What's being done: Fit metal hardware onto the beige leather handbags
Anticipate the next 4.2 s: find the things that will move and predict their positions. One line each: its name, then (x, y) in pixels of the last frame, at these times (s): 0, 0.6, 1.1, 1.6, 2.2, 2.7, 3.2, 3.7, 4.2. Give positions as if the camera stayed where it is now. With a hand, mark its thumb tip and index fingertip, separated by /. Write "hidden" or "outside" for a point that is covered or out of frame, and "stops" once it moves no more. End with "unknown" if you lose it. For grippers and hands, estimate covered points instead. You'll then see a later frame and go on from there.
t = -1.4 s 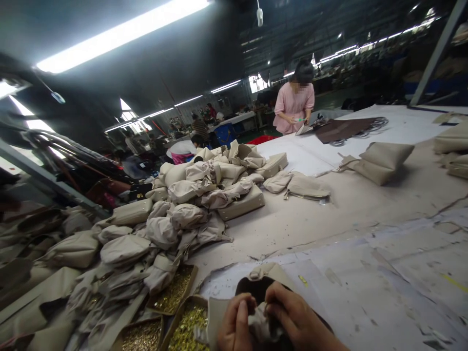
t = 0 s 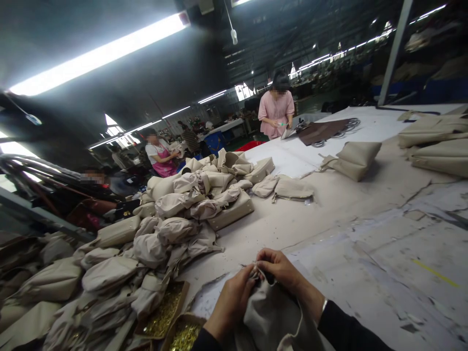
beige leather handbag with buckle strap: (273, 312) (260, 322) (261, 321) (264, 319) (266, 318) (268, 317) (268, 320) (272, 325) (277, 335)
left hand: (252, 281)/(259, 267) (245, 272)/(248, 276) (247, 274)/(250, 274) (249, 276)/(254, 277) (250, 274)/(255, 277) (251, 274)/(256, 278) (251, 273)/(256, 277) (250, 274)/(253, 281) (251, 283)/(251, 275)
right hand: (256, 263)/(259, 266) (253, 286)/(253, 292) (254, 284)/(251, 292) (256, 284)/(254, 291) (257, 281)/(258, 286) (261, 281)/(258, 286) (263, 281)/(255, 275) (261, 280)/(255, 278) (256, 275)/(249, 274)

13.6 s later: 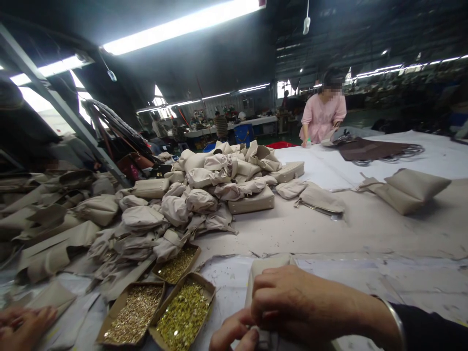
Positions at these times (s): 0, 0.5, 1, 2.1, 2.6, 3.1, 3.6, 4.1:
beige leather handbag with buckle strap: (273, 312) (281, 318) (282, 323) (275, 315) (266, 303) (276, 308) (278, 310) (275, 317)
right hand: (264, 327)/(262, 327) (259, 324)/(256, 326) (255, 313)/(255, 315) unknown

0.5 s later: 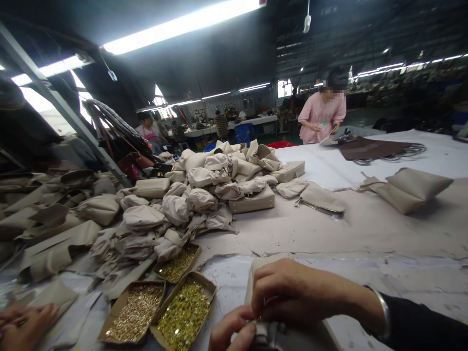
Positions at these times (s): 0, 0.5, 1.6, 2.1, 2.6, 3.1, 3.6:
beige leather handbag with buckle strap: (282, 317) (283, 322) (276, 314) (267, 302) (277, 307) (279, 309) (276, 316)
right hand: (260, 323)/(256, 326) (255, 312)/(255, 314) unknown

